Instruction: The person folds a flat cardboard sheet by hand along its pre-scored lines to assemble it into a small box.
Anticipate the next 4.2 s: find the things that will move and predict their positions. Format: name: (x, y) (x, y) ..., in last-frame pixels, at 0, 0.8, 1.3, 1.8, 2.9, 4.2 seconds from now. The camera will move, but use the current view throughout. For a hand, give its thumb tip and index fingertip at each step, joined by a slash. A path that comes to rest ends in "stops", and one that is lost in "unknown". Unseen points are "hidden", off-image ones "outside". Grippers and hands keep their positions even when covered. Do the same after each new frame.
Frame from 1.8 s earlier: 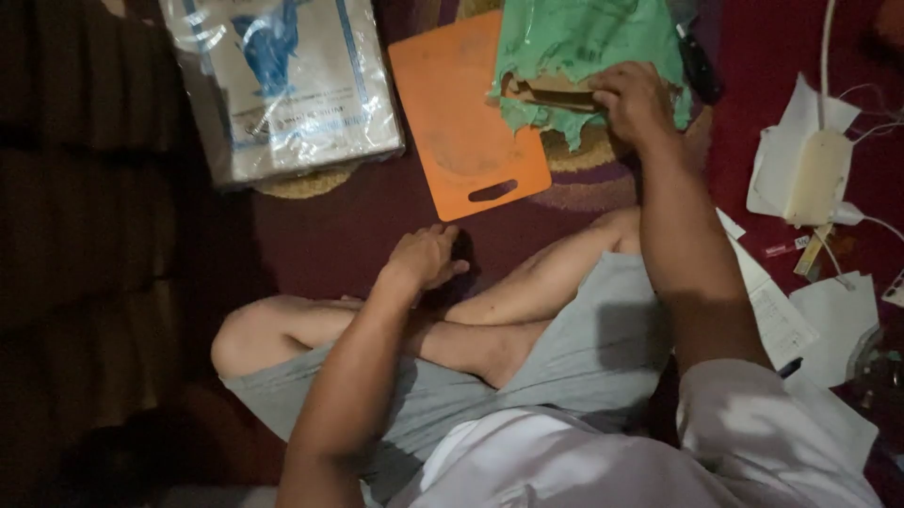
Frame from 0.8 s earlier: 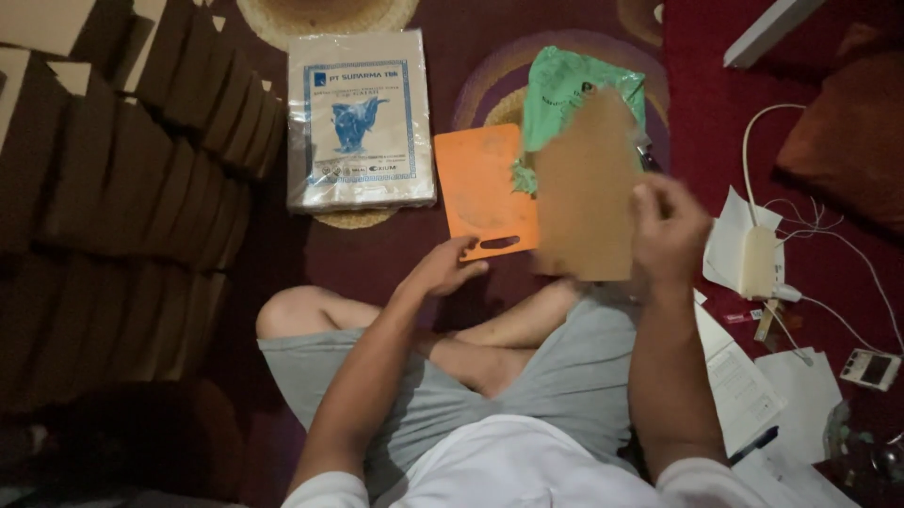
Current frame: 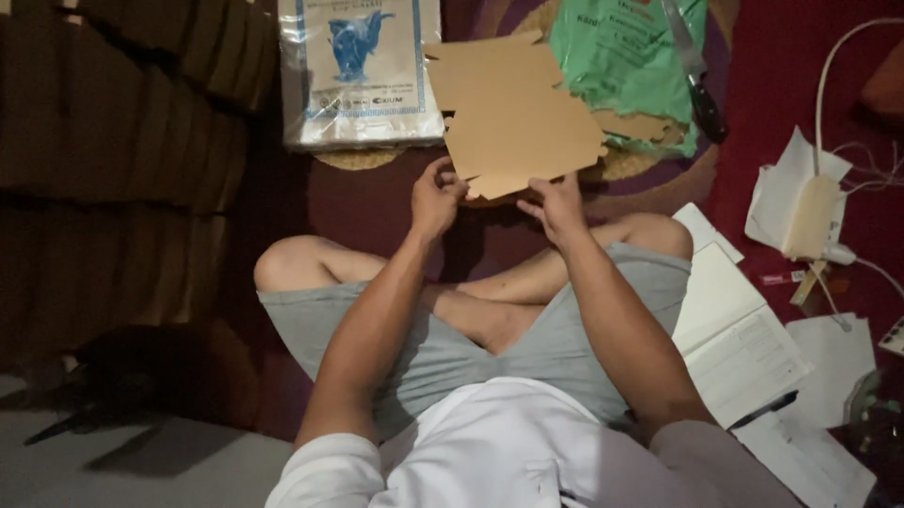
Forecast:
brown cardboard box blank: (511, 116) (507, 111) (516, 103) (505, 95) (495, 104) (481, 113)
left hand: (464, 183)/(449, 161) (461, 186)/(436, 157) (473, 173)/(474, 173) (480, 188)/(479, 180) (473, 177)/(467, 185) (476, 172)/(466, 179)
right hand: (531, 178)/(558, 156) (526, 179)/(535, 164) (531, 181)/(530, 167) (532, 178)/(532, 158) (548, 157)/(546, 148) (549, 157)/(569, 152)

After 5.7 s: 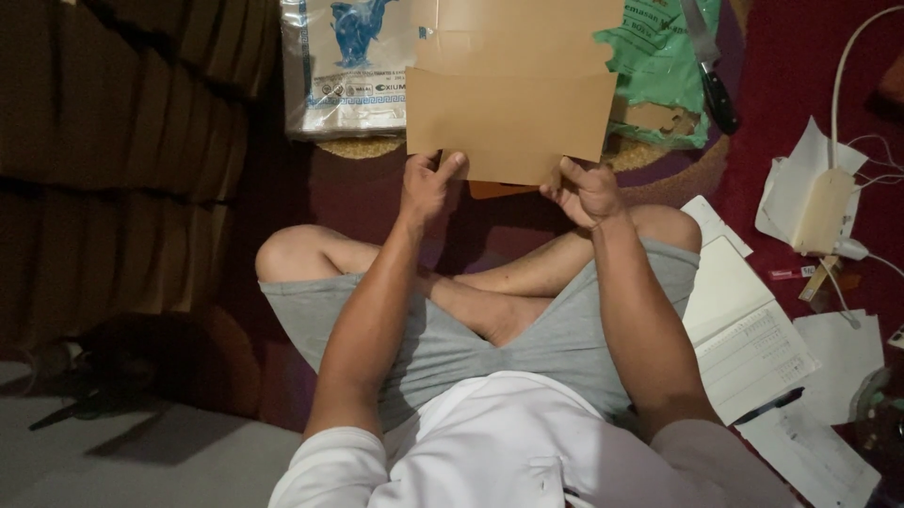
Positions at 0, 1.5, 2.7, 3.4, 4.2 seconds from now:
brown cardboard box blank: (514, 82) (500, 74) (511, 99) (513, 107) (495, 104)
left hand: (462, 157)/(460, 150) (449, 145)/(444, 138) (440, 158)/(452, 161) (489, 185)/(491, 177) (498, 216)/(496, 203)
right hand: (563, 158)/(558, 143) (527, 175)/(538, 169) (564, 144)/(562, 150) (575, 196)/(613, 159) outside

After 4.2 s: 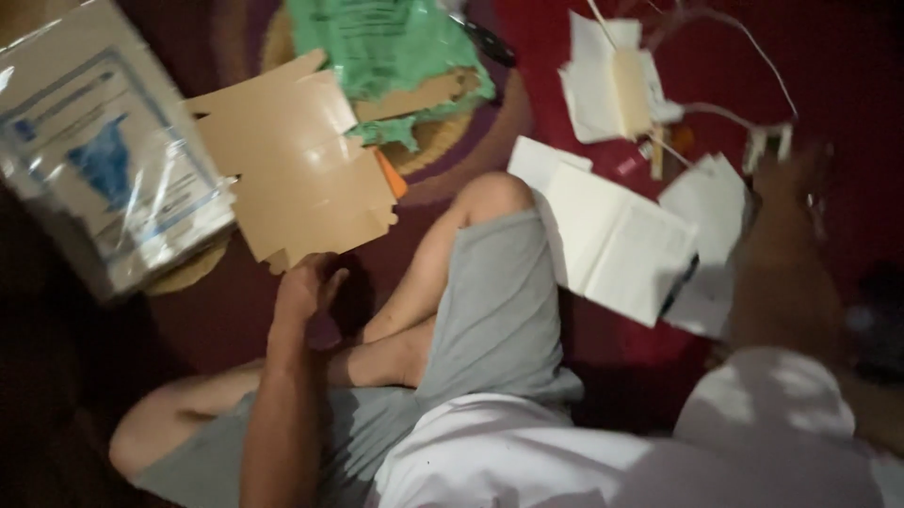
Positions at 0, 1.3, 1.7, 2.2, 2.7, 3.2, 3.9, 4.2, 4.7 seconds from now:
white digital timer: (767, 145) (316, 256) (344, 245) (346, 248) (338, 251) (316, 253) (476, 123) (628, 100) (686, 82)
left hand: (343, 270)/(337, 257) (297, 295)/(265, 265) (310, 291)/(289, 254) (311, 292)/(294, 255) (310, 290)/(294, 254) (309, 282)/(262, 260) (372, 312)/(359, 298) (375, 305)/(368, 290) (377, 300)/(370, 285)
right hand: (769, 145)/(824, 142) (316, 293)/(301, 258) (335, 279)/(316, 241) (330, 290)/(308, 240) (325, 289)/(308, 236) (325, 293)/(307, 248) (454, 159)/(465, 132) (611, 145)/(633, 128) (669, 125)/(697, 96)

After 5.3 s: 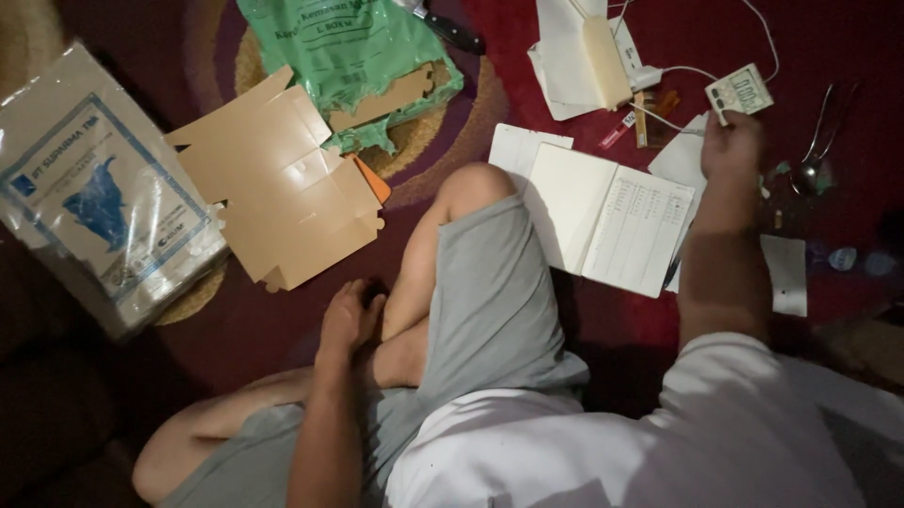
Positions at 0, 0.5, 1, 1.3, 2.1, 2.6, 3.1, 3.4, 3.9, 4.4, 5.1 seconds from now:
brown cardboard box blank: (280, 181) (280, 181) (280, 181) (280, 181) (280, 181) (286, 165) (294, 160) (290, 172) (264, 168) (276, 180) (259, 196)
white digital timer: (739, 95) (790, 51) (729, 16) (721, 28) (730, 5) stops
left hand: (381, 297)/(377, 283) (379, 291)/(373, 279) (377, 286)/(370, 280) (375, 283)/(370, 275) (392, 278)/(373, 268) (282, 264)/(242, 269) (270, 259)/(262, 252) (265, 275)/(254, 263) (270, 276)/(238, 269) (273, 273)/(229, 273) (285, 272)/(222, 271)
right hand: (726, 110)/(729, 99) (795, 67)/(793, 49) (717, 37)/(725, 23) (733, 29)/(722, 17) (509, 114)/(507, 82) (373, 199)/(377, 166) (362, 181)/(368, 163) (353, 197)/(346, 170) (336, 197)/(338, 173) (337, 203)/(343, 164) (334, 236)/(330, 231)

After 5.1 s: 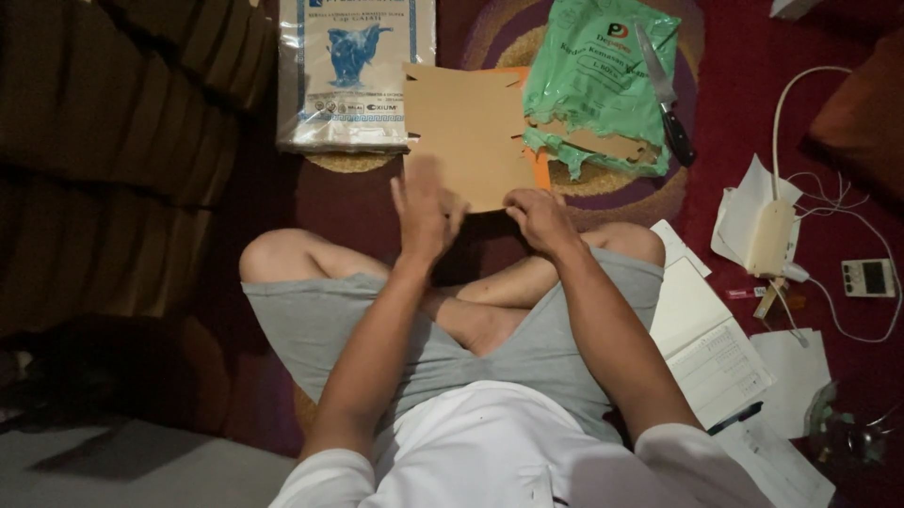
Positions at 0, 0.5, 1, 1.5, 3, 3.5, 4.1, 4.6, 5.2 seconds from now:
brown cardboard box blank: (469, 138) (469, 152) (477, 151) (477, 153) (474, 161) (467, 168) stops
left hand: (464, 201)/(432, 165) (455, 225)/(456, 232) (452, 216)/(456, 197) (446, 222)/(428, 183) (483, 245)/(477, 240) (485, 256)/(478, 247) (436, 216)/(432, 211) (428, 202)/(418, 192) (435, 210)/(442, 213)
right hand: (506, 206)/(503, 200) (501, 217)/(504, 216) (483, 223)/(489, 202) (490, 222)/(508, 197) (522, 221)/(538, 197) (512, 215)/(512, 195) (502, 222)/(508, 212) (497, 198)/(505, 201) (500, 225)/(507, 201)

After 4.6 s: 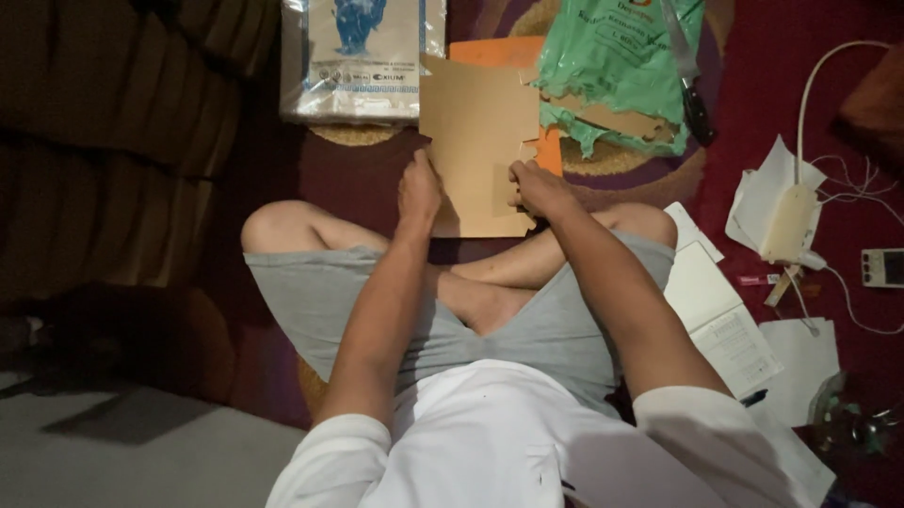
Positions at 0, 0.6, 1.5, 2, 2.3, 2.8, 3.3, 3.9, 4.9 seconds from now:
brown cardboard box blank: (479, 145) (478, 145) (475, 145) (475, 143) (474, 144) (475, 145) (472, 142) (462, 133) (503, 95)
left hand: (434, 176)/(425, 166) (442, 186)/(449, 189) (443, 183)/(441, 189) (450, 184)/(446, 189) (440, 179)/(441, 186) (438, 180)/(440, 186) (459, 212)/(459, 197) (493, 209)/(485, 193) (486, 185)/(488, 171)
right hand: (506, 173)/(514, 178) (508, 202)/(516, 177) (512, 205)/(517, 191) (515, 202)/(518, 187) (519, 199)/(519, 183) (517, 210)/(524, 191) (517, 201)/(532, 199) (500, 193)/(508, 181) (507, 193)/(518, 191)

